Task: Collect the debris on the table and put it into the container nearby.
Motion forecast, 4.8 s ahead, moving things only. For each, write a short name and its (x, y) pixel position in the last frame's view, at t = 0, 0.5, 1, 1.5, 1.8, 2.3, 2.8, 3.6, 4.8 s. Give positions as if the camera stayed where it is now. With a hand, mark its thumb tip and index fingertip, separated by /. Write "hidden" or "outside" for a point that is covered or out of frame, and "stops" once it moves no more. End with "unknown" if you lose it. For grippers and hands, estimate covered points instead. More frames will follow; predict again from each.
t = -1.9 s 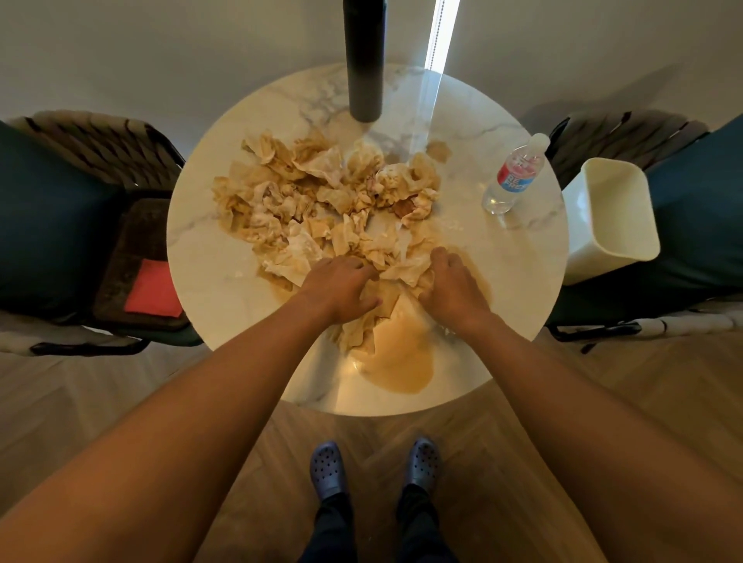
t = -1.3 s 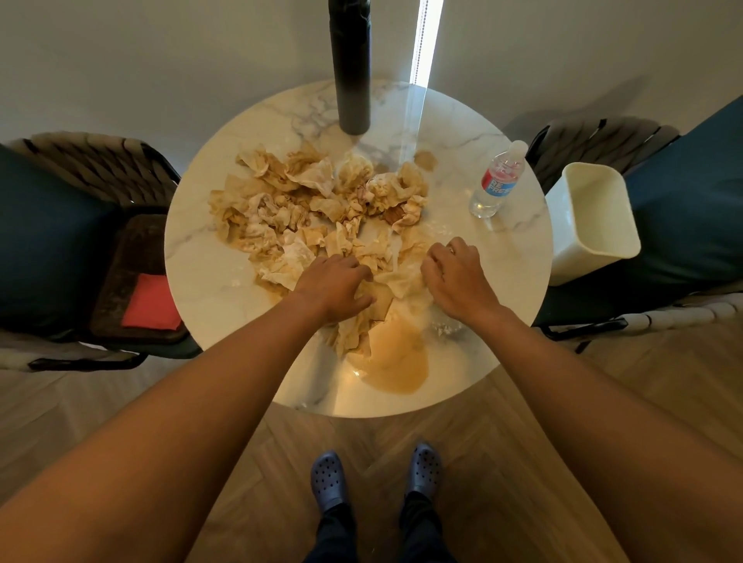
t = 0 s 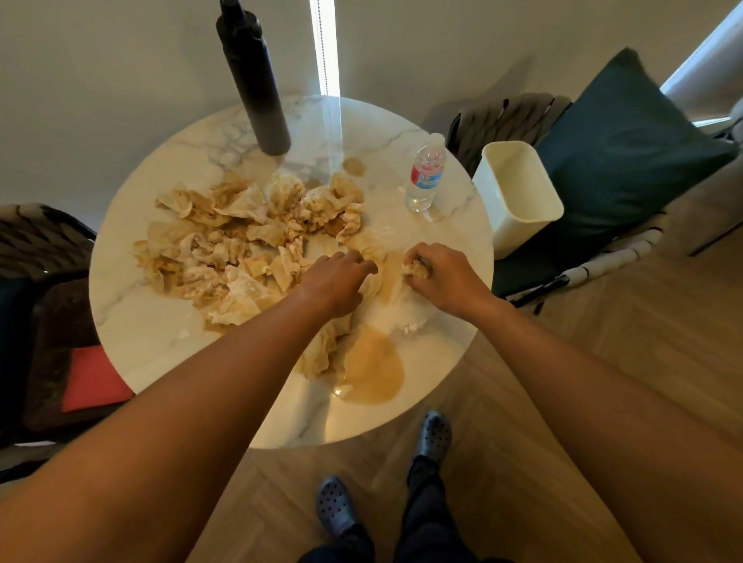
small soaked tissue wad: (414, 269) (436, 244) (448, 232) (529, 192) hidden hidden hidden hidden hidden
crumpled stained tissue: (368, 279) (377, 272) (390, 260) (491, 196) (526, 166) (536, 189) hidden hidden hidden
left hand: (363, 293)/(377, 263) (368, 273)/(379, 250) (400, 242)/(384, 239) (496, 188)/(494, 182) (532, 152)/(528, 149) (538, 154)/(540, 140) (511, 191)/(509, 181) (346, 253)/(342, 240) (343, 244)/(336, 228)
right hand: (408, 282)/(409, 269) (426, 256)/(424, 244) (442, 234)/(438, 229) (530, 191)/(524, 181) (570, 174)/(563, 167) (554, 179)/(549, 165) (527, 190)/(526, 179) (400, 235)/(395, 221) (362, 227)/(362, 216)

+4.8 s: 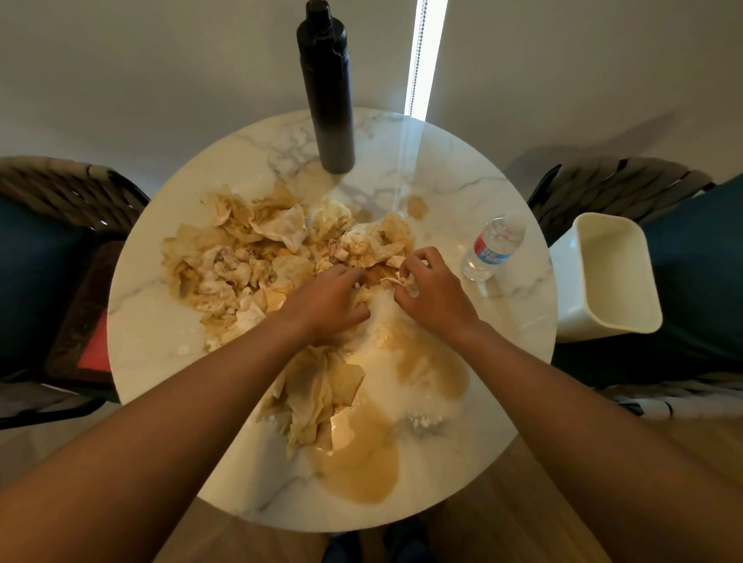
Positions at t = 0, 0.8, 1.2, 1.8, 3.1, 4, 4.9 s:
twisted tissue scrap: (401, 279) (515, 342) (598, 353) (663, 298) hidden hidden hidden
small stained tissue wad: (365, 279) (485, 318) (557, 324) (649, 253) hidden hidden hidden
left hand: (370, 307)/(369, 283) (488, 331)/(494, 305) (566, 333)/(569, 312) (655, 259)/(655, 238) (524, 332)/(525, 312) (309, 342)/(310, 324) (299, 312)/(300, 295)
right hand: (399, 290)/(402, 277) (520, 348)/(529, 341) (604, 355)/(613, 353) (666, 301)/(676, 288) (554, 335)/(555, 316) (355, 348)/(354, 321) (327, 329)/(327, 306)

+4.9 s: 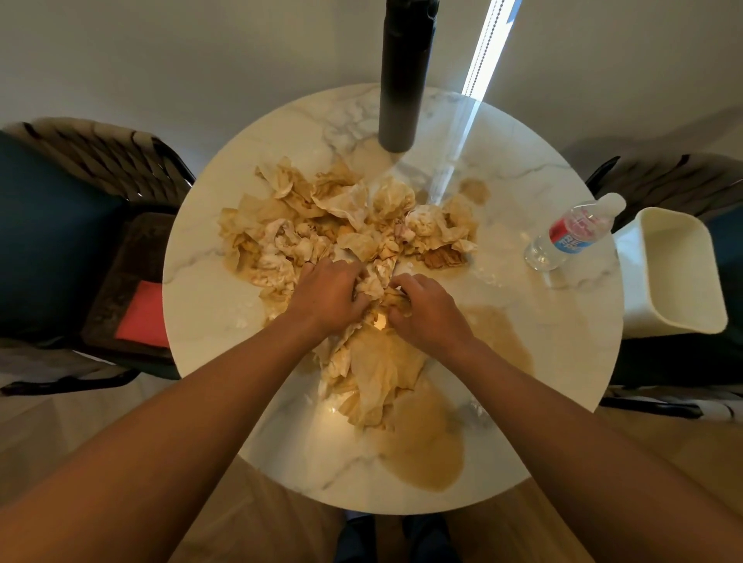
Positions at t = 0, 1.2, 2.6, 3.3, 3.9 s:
crumpled beige tissue: (369, 280) (614, 306) hidden hidden hidden
soaked brown tissue wad: (394, 301) (658, 335) (730, 292) hidden hidden
left hand: (366, 291)/(364, 274) (613, 314)/(599, 299) (735, 262)/(719, 246) (568, 291)/(561, 283) (415, 273)/(411, 268)
right hand: (392, 311)/(392, 287) (646, 342)/(650, 326) (742, 293)/(741, 272) (609, 312)/(608, 292) (504, 287)/(503, 265)

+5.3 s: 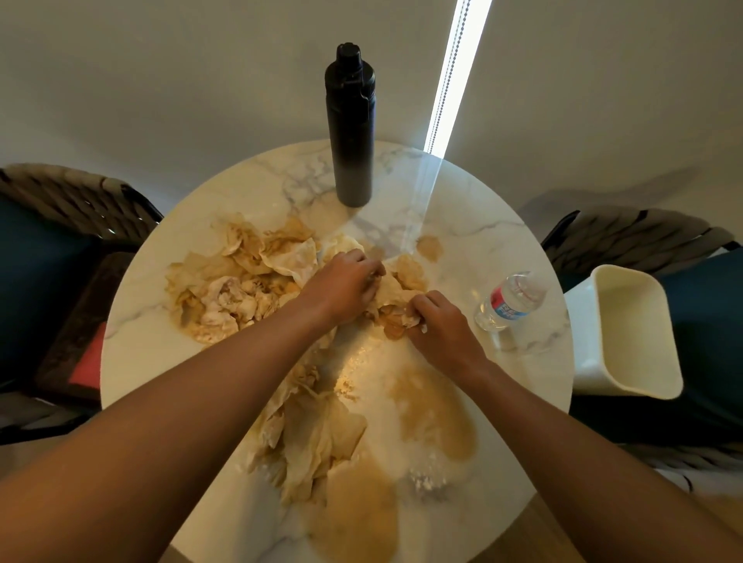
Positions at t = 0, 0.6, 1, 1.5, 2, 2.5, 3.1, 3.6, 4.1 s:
dark brown and white tissue: (399, 322) (420, 351) (435, 394) (480, 409) (656, 393) (723, 359) hidden hidden hidden
crumpled pale tissue: (378, 287) (371, 302) (390, 345) (425, 362) (567, 360) (657, 322) hidden hidden hidden
left hand: (378, 282)/(383, 271) (370, 317)/(376, 303) (392, 361)/(402, 345) (430, 385)/(441, 368) (589, 374)/(598, 354) (682, 326)/(691, 311) (673, 329)/(684, 307) (641, 355)/(644, 336) (489, 363)/(493, 343)
right hand: (414, 324)/(414, 320) (435, 357)/(433, 349) (451, 401)/(451, 395) (495, 417)/(501, 410) (678, 398)/(690, 393) outside (707, 362)/(702, 350) (687, 369)/(678, 351) (546, 373)/(543, 353)

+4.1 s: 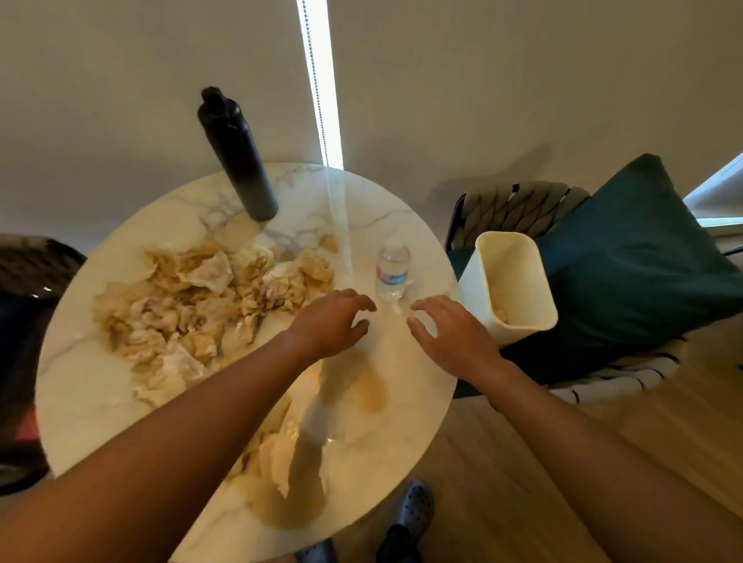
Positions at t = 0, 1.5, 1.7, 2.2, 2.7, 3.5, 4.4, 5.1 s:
tan tissue ball: (315, 266) (314, 255) (312, 255) (319, 279) (362, 325) (519, 311) (526, 306) hidden
large crumpled stained tissue: (284, 286) (293, 285) (292, 285) (286, 285) (325, 329) (473, 309) (516, 288) hidden
left hand: (368, 320)/(374, 305) (283, 274)/(284, 264) (282, 272)/(285, 264) (276, 268)/(282, 259) (318, 318)/(322, 306) (483, 290)/(483, 279) (529, 252)/(523, 240) (480, 299)/(476, 284)
right hand: (410, 317)/(413, 304) (316, 266)/(309, 242) (319, 261)/(313, 236) (326, 281)/(325, 258) (369, 332)/(369, 303) (535, 321)/(536, 299) (540, 298)/(545, 275) (507, 305)/(507, 289)

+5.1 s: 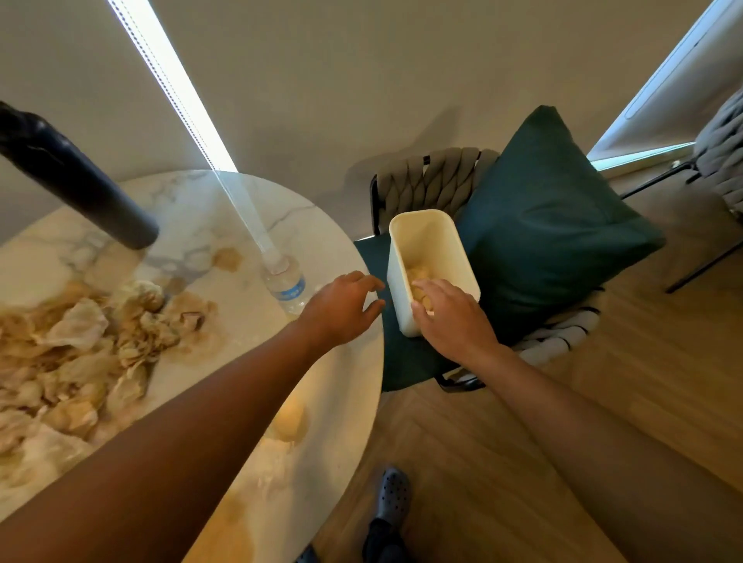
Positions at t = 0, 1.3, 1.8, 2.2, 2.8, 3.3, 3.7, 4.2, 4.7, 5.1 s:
tiny tissue scrap: (190, 320) (190, 320) (181, 320) (184, 320) (183, 331) (239, 355) (332, 357) (424, 332) (451, 281) hidden
small brownish tissue clump: (153, 331) (153, 331) (158, 333) (147, 336) (121, 329) (208, 360) (300, 362) (389, 330) (424, 271) hidden
left hand: (385, 299)/(382, 281) (136, 378)/(135, 358) (153, 349)/(149, 320) (136, 341)/(140, 328) (107, 336)/(108, 324) (193, 372)/(193, 359) (293, 372)/(293, 358) (390, 330)/(388, 319) (427, 263)/(427, 254) (426, 258)/(430, 236)
right hand: (415, 299)/(415, 280) (192, 360)/(185, 339) (188, 328)/(174, 320) (189, 323)/(180, 322) (188, 334)/(178, 331) (244, 365)/(233, 356) (339, 370)/(328, 360) (433, 339)/(423, 329) (461, 286)/(452, 279) (446, 279)/(442, 262)

